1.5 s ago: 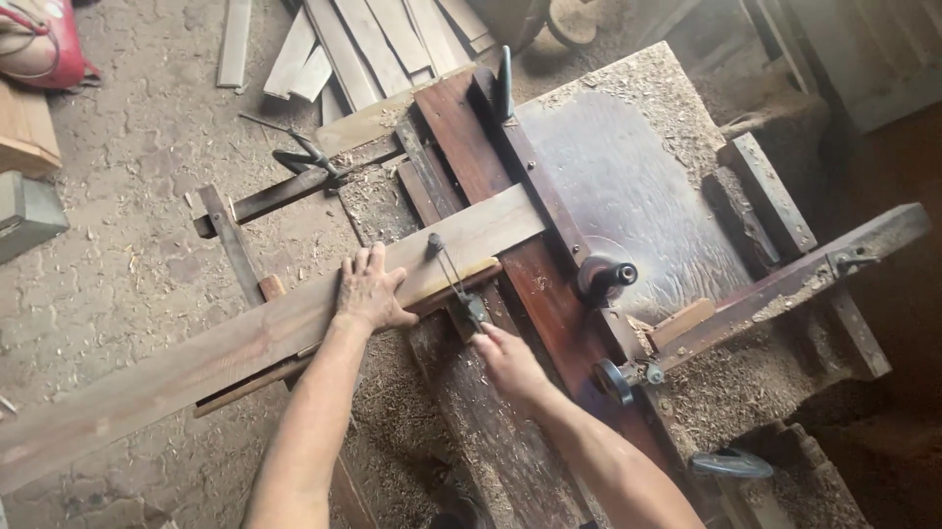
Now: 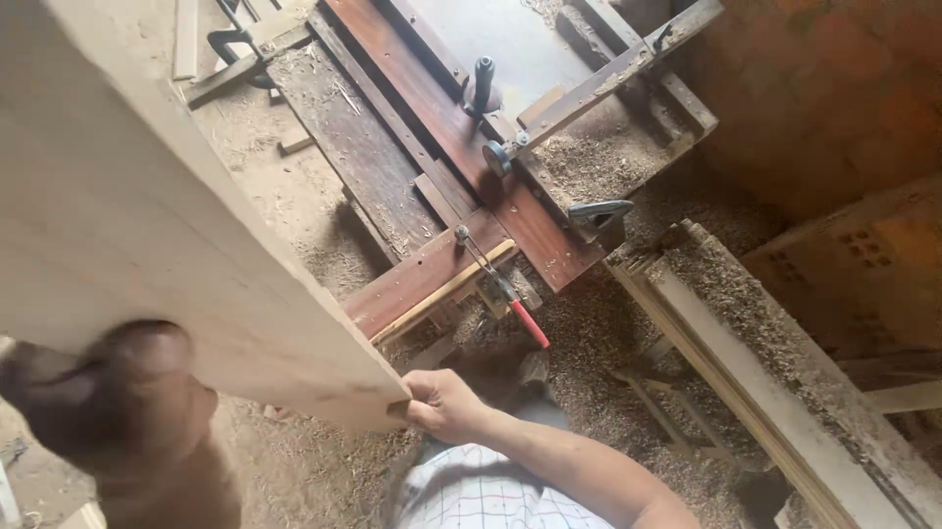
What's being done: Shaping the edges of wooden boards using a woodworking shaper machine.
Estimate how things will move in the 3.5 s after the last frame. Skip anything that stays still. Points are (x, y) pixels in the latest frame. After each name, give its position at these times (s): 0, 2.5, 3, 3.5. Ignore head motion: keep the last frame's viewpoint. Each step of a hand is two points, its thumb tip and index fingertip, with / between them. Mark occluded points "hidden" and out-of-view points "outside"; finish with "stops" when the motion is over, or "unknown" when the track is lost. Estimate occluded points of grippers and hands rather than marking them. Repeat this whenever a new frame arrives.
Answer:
long pale wooden board: (191, 250) (546, 241) (528, 217) (503, 191)
left hand: (215, 301)/(221, 317) (459, 123)/(433, 139) (444, 102)/(419, 118) (419, 72)/(403, 93)

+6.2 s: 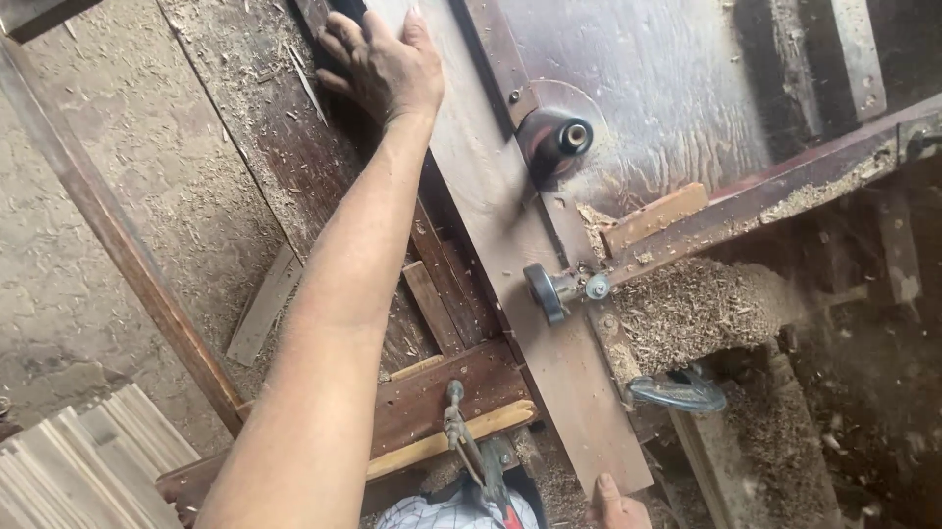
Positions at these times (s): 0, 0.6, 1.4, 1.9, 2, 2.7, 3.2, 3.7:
long pale wooden board: (508, 220) (475, 184) (477, 192) (472, 164) (463, 139) (440, 67) (446, 86) (419, 33)
left hand: (411, 11)/(374, 14) outside (486, 218)/(450, 230) (449, 149)/(425, 160) (448, 134)/(420, 145) (489, 190)/(454, 199) (467, 157)/(417, 162) (449, 101)/(404, 116)
right hand: (605, 475)/(600, 516) (580, 435)/(574, 486) (574, 444)/(565, 467) (547, 388)/(541, 419) (543, 377)/(538, 408) (507, 344)/(514, 350) (447, 340)/(458, 276) (416, 294)/(434, 215)

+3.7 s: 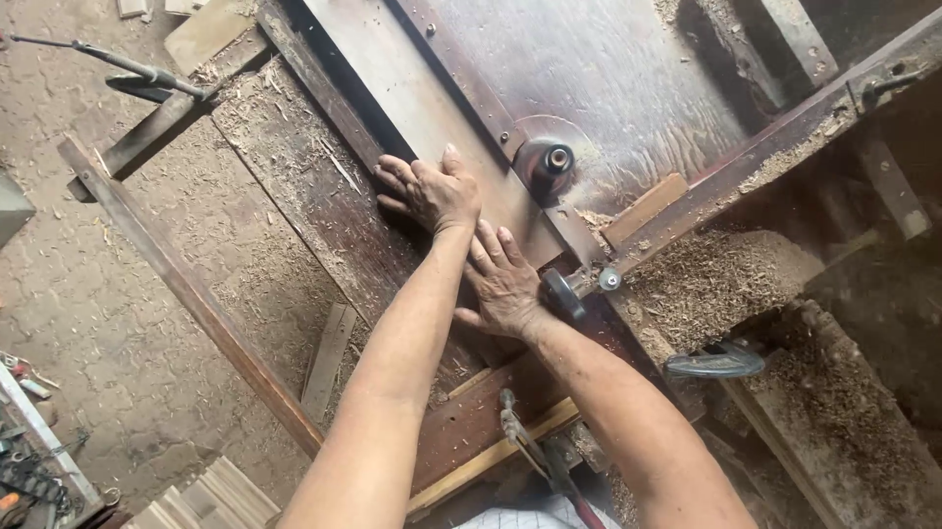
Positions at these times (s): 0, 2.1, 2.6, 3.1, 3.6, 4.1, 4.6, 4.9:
long pale wooden board: (876, 419) (876, 419) (876, 419) (876, 419) (874, 468) (888, 471) (902, 472) (851, 460)
reddish wooden sliding jig: (434, 441) (452, 461) (445, 483) stops
red-handled toggle clamp: (545, 458) (541, 459) (574, 485) stops
left hand: (448, 148)/(416, 168) (411, 472)/(387, 453) unknown
right hand: (453, 311)/(455, 241) (549, 496)/(556, 464) outside outside outside outside outside outside

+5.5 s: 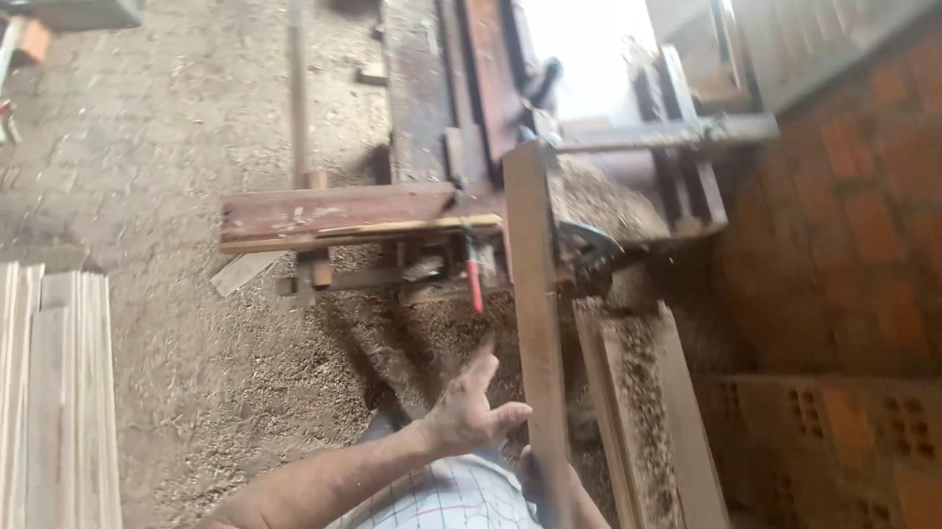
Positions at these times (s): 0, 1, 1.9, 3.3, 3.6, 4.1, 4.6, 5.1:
long pale wooden board: (545, 375) (273, 288) (315, 209) (292, 219) (288, 221) (301, 188) (313, 132) (330, 121)
reddish wooden sliding jig: (361, 217) (361, 217) (361, 217) (361, 217) (361, 217) (361, 194) (360, 146) (369, 134)
red-handled toggle clamp: (469, 253) (467, 239) (468, 223) (458, 229) (454, 215) (463, 84) stops
left hand: (518, 420)/(497, 382) (216, 287)/(210, 313) (415, 177)/(383, 191) (425, 226)/(428, 190) (425, 228)/(426, 189) (418, 203)/(424, 171) (412, 151)/(420, 118) (412, 140)/(430, 104)
right hand: (526, 451)/(526, 473) (446, 289)/(467, 257) (484, 170)/(484, 171) (448, 292)/(460, 289) (460, 266)/(472, 275) (458, 168)/(472, 136) (453, 110)/(470, 86) (454, 98)/(471, 76)

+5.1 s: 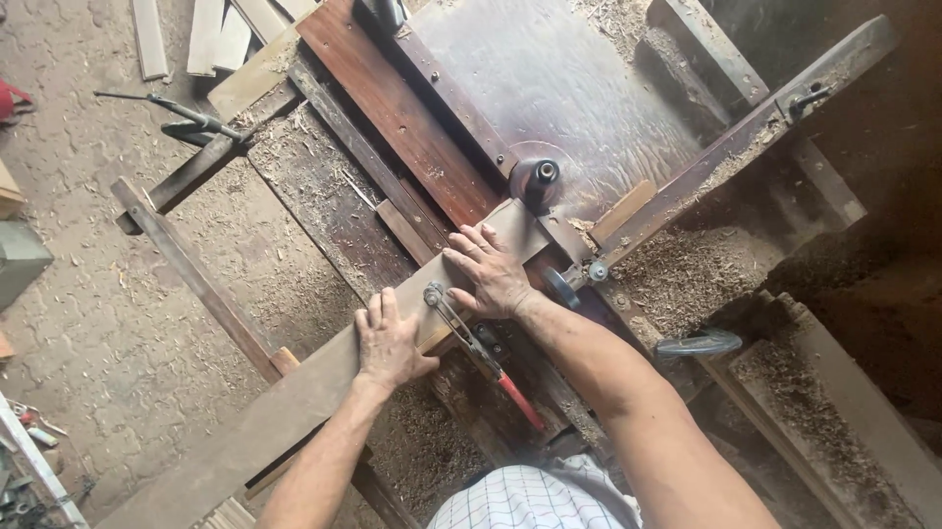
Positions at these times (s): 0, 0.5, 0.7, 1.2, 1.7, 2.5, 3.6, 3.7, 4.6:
long pale wooden board: (331, 375) (328, 366) (327, 367) (329, 359) (325, 355) (316, 342) (244, 335) (245, 338) (250, 329)
reddish wooden sliding jig: (383, 375) (376, 371) (376, 372) (373, 364) (369, 361) (363, 350) (321, 326) (318, 323) (353, 292)
red-handled toggle clamp: (480, 353) (480, 353) (480, 353) (480, 353) (480, 353) (480, 353) (480, 353) (398, 282) (422, 276)
left hand: (435, 365)/(424, 304) (433, 356)/(417, 305) (431, 355)/(417, 302) (428, 348)/(409, 306) (424, 343)/(405, 300) (415, 335)/(397, 290) (383, 298)/(366, 242) (380, 297)/(364, 244) (305, 274)/(278, 287)
right hand: (450, 292)/(449, 244) (448, 286)/(446, 241) (447, 285)/(445, 242) (443, 279)/(441, 234) (437, 274)/(436, 229) (428, 266)/(428, 221) (399, 247)/(396, 218) (411, 272)/(419, 244) (448, 325)/(445, 302)

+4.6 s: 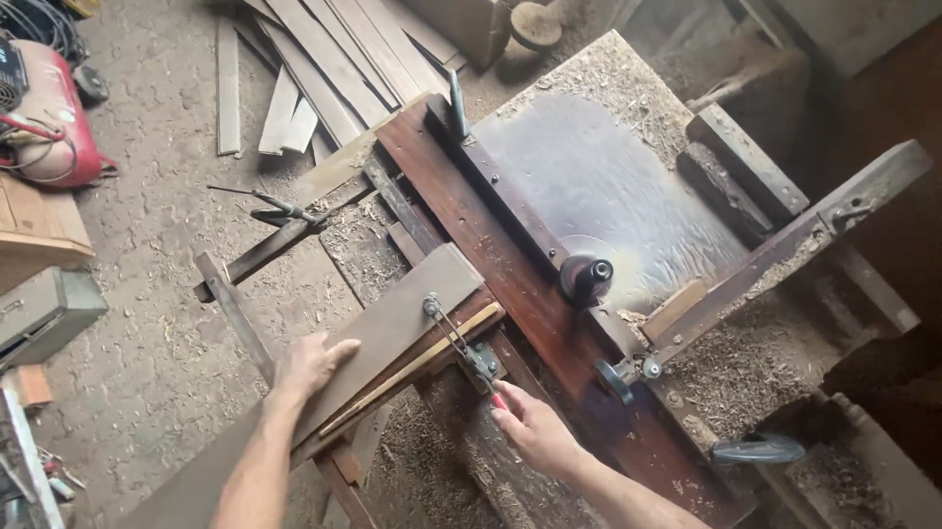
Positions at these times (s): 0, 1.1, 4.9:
long pale wooden board: (302, 404) outside (633, 422)
red-handled toggle clamp: (475, 364) outside outside
left hand: (358, 351)/(330, 362) outside (512, 258)/(486, 262)
right hand: (498, 414)/(494, 389) outside unknown

